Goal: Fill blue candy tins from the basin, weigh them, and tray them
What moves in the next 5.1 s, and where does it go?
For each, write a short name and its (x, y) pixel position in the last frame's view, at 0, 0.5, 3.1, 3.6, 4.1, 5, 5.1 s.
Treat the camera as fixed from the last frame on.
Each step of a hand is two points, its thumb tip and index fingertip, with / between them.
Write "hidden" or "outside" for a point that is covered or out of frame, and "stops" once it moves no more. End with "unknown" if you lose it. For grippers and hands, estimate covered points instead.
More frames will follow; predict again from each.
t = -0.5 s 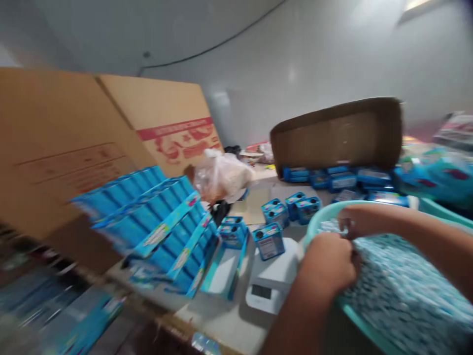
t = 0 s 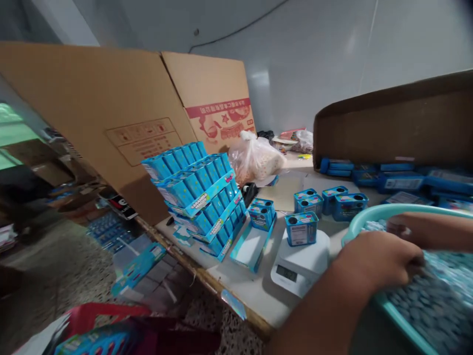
left hand: (413, 269)/(414, 264) (400, 249)/(408, 254) unknown

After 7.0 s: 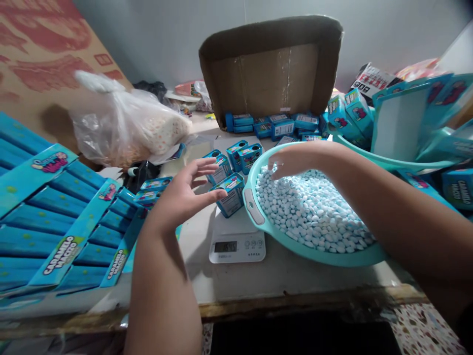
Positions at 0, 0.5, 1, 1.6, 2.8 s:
blue candy tin: (230, 195) (228, 194) (227, 193) (254, 176) (259, 132)
left hand: (227, 193)/(217, 161) (230, 208)/(223, 180) (236, 209)/(231, 189) (245, 184)/(254, 160) (248, 180)/(238, 149)
right hand: (271, 178)/(268, 171) (270, 178)/(268, 172) (270, 179)/(269, 174) (272, 178)/(269, 171) (261, 140)/(270, 135)

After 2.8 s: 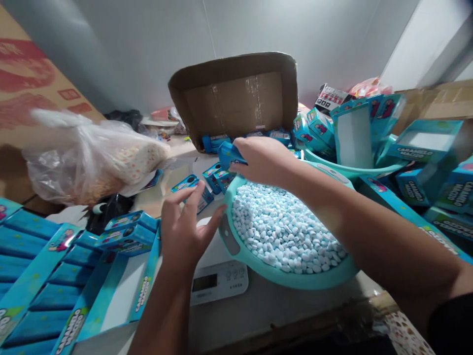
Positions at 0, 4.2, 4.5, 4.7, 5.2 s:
blue candy tin: (231, 156) (202, 219) stops
left hand: (221, 207)/(204, 180) (136, 189)/(155, 185) unknown

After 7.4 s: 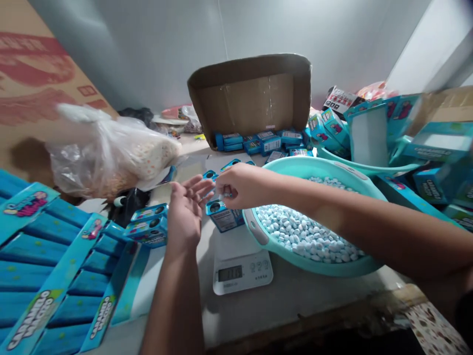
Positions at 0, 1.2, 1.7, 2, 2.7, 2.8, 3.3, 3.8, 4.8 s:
left hand: (170, 177)/(201, 178) (185, 179)/(199, 184) (184, 179)/(198, 187) (189, 178)/(200, 187) (186, 179)/(195, 188) (188, 178)/(196, 188) (185, 179)/(193, 189) (184, 178)/(194, 189) (184, 180)/(189, 190)
right hand: (229, 198)/(228, 200) (258, 193)/(259, 195) (213, 208)/(212, 209) (219, 201)/(206, 202) (269, 202)/(270, 200) (271, 202)/(269, 200) (269, 198)/(263, 198) (220, 194)/(219, 201) unknown

